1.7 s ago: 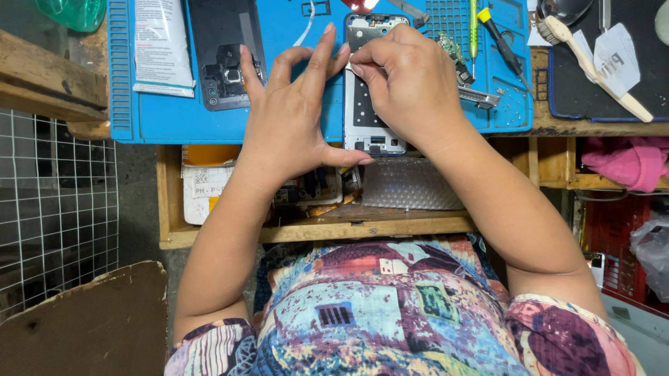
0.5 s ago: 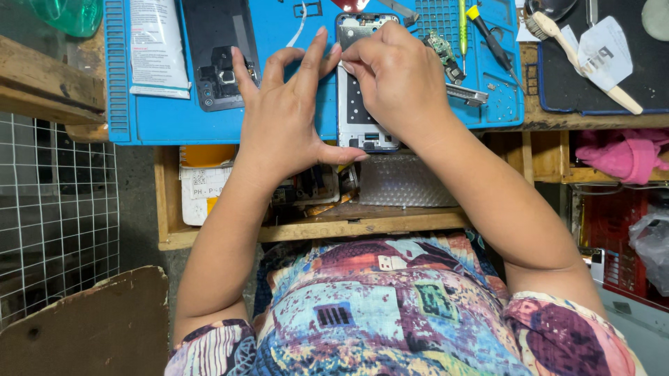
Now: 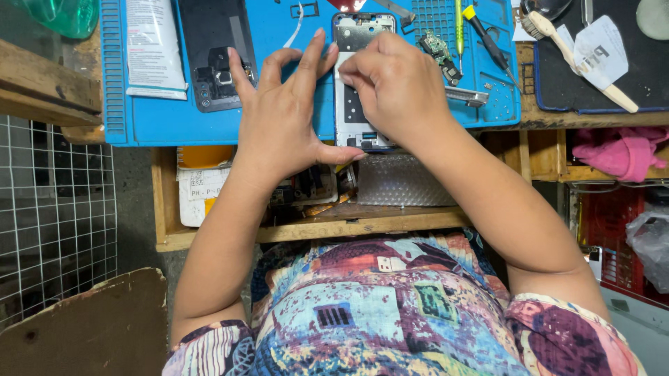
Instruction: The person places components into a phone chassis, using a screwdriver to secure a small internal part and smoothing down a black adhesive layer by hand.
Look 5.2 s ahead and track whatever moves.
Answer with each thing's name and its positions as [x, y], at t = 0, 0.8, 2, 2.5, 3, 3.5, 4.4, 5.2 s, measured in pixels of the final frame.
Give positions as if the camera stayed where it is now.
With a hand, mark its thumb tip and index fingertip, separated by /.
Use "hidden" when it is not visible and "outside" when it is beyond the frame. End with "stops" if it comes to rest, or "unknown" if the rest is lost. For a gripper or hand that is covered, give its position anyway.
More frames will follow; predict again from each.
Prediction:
metal utility knife: [459, 94] [459, 88] [459, 105] [458, 105] [456, 112] [457, 80] [455, 76] [461, 115]
left hand: [362, 164]/[322, 36] [363, 160]/[317, 31] [359, 156]/[330, 43] [360, 156]/[329, 43] [360, 155]/[328, 43] [364, 158]/[311, 28] [363, 157]/[311, 27] [354, 155]/[321, 33]
right hand: [348, 74]/[347, 70] [347, 73]/[346, 71] [346, 95]/[342, 92] [353, 98]/[343, 93] [345, 94]/[343, 90] [342, 64]/[348, 60] [353, 74]/[340, 66] [351, 135]/[343, 118]

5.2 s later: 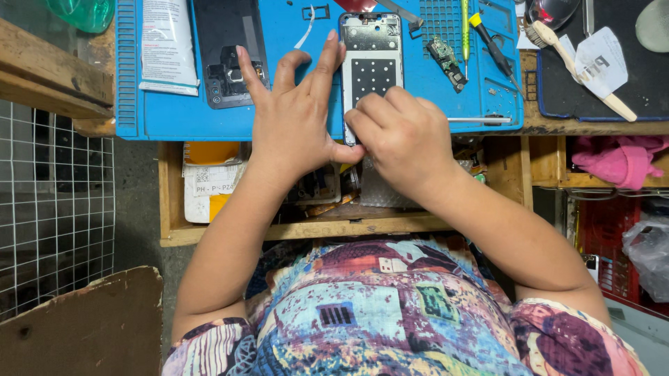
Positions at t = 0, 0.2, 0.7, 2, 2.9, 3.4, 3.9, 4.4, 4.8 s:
metal utility knife: [468, 120] [471, 130] [467, 97] [469, 98] [469, 117] [466, 120] stops
left hand: [360, 157]/[333, 36] [359, 161]/[331, 34] [366, 155]/[328, 32] [364, 153]/[328, 36] [360, 153]/[330, 39] [362, 155]/[343, 54] stops
right hand: [359, 136]/[352, 119] [362, 145]/[353, 134] [352, 85]/[356, 80] [352, 97]/[356, 95] [354, 124]/[356, 120] [353, 127]/[353, 124] [355, 134]/[352, 129] [359, 141]/[352, 133] [355, 134]/[350, 127]

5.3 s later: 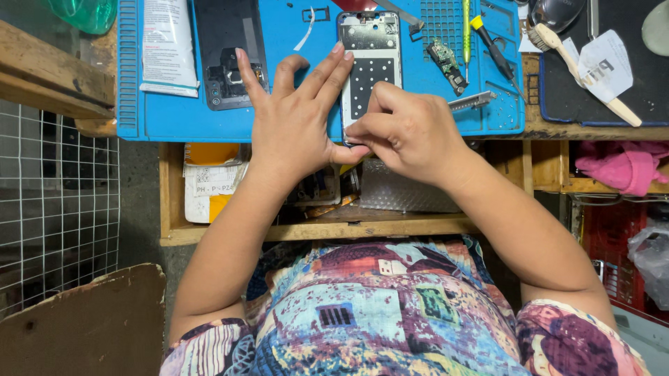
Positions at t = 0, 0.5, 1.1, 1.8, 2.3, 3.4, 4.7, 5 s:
metal utility knife: [464, 103] [465, 113] [467, 120] [450, 77] [439, 55] [429, 34] [445, 71] [448, 66]

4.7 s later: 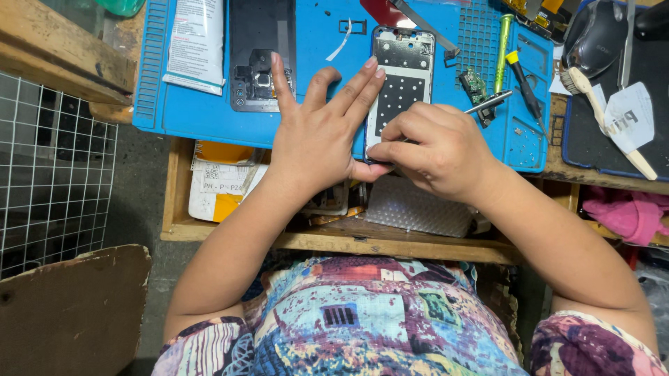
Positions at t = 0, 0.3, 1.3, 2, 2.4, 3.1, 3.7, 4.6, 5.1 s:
phone chassis: [399, 96] [399, 97] [399, 99] [390, 91] [377, 113] [389, 113] stops
metal utility knife: [482, 106] [485, 101] hidden hidden hidden [478, 123] [467, 104] [464, 90] [468, 93]
left hand: [384, 177]/[377, 71] [382, 176]/[376, 70] [412, 154]/[368, 68] [376, 154]/[361, 57] [338, 163]/[373, 59] [349, 158]/[321, 31] [355, 158]/[301, 27] [354, 154]/[311, 35] [357, 156]/[311, 35]
right hand: [383, 162]/[376, 152] [389, 164]/[378, 157] [491, 132]/[507, 129] [534, 139]/[536, 149] [516, 147]/[517, 124] [373, 99]/[367, 89] [363, 82]/[364, 79] [361, 84]/[358, 81] [366, 86]/[361, 84]

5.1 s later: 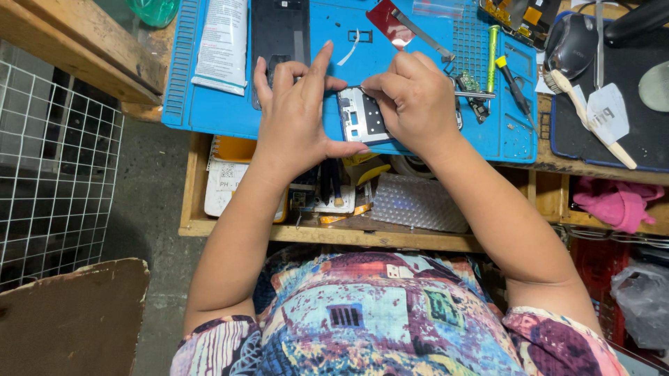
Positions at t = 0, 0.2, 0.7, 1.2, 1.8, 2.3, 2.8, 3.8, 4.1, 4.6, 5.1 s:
phone chassis: [397, 111] [396, 111] [396, 111] [392, 119] [402, 124] [408, 110] [407, 109] stops
metal utility knife: [469, 94] [462, 89] [469, 96] [494, 130] [487, 118] [488, 134] [489, 127] [485, 144] [487, 148] [489, 159] [490, 165]
left hand: [365, 157]/[324, 43] [364, 156]/[325, 44] [367, 158]/[324, 43] [372, 162]/[334, 76] [396, 177]/[356, 112] [385, 166]/[366, 152] [381, 164]/[368, 159] [381, 166]/[363, 157] [382, 167]/[357, 150] [384, 165]/[357, 147] [383, 162]/[358, 144]
right hand: [373, 90]/[369, 88] [365, 95]/[362, 91] [372, 91]/[370, 88] [393, 94]/[395, 86] [388, 91]/[389, 79] [387, 102]/[394, 98] [386, 107]/[391, 102] [379, 134]/[385, 130] [382, 136]/[387, 131] [395, 134]/[392, 121] [392, 159]/[386, 150]

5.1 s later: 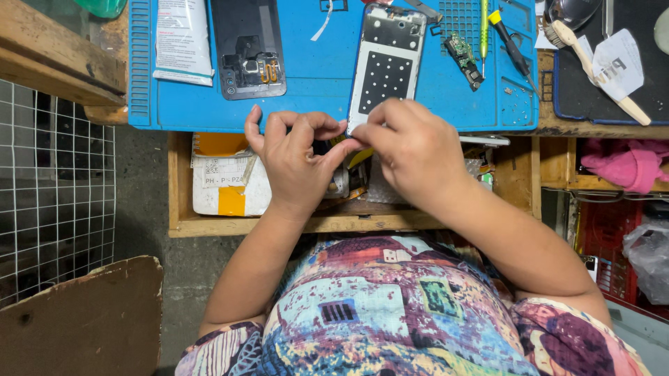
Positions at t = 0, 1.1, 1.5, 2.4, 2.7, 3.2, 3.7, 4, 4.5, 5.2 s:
phone chassis: [385, 75] [384, 75] [384, 77] [384, 78] [384, 77] [382, 75] [382, 79] [372, 71] [365, 95] [360, 89]
metal utility knife: [477, 139] [473, 142] [474, 139] [485, 127] [474, 129] [471, 121] hidden hidden hidden [421, 76]
left hand: [361, 142]/[332, 125] [363, 143]/[330, 125] [362, 144]/[330, 127] [360, 143]/[329, 128] [358, 143]/[327, 128] [357, 143]/[326, 129] [387, 160]/[335, 103] [400, 136]/[337, 46] [321, 135]/[340, 28] [330, 144]/[249, 14]
right hand: [370, 139]/[361, 130] [359, 132]/[359, 114] [364, 132]/[359, 115] [370, 115]/[365, 106] [360, 119]/[362, 115] [358, 135]/[357, 128] [430, 79]/[433, 68] [449, 83]/[453, 76] [423, 95]/[421, 84] [305, 68]/[312, 60]

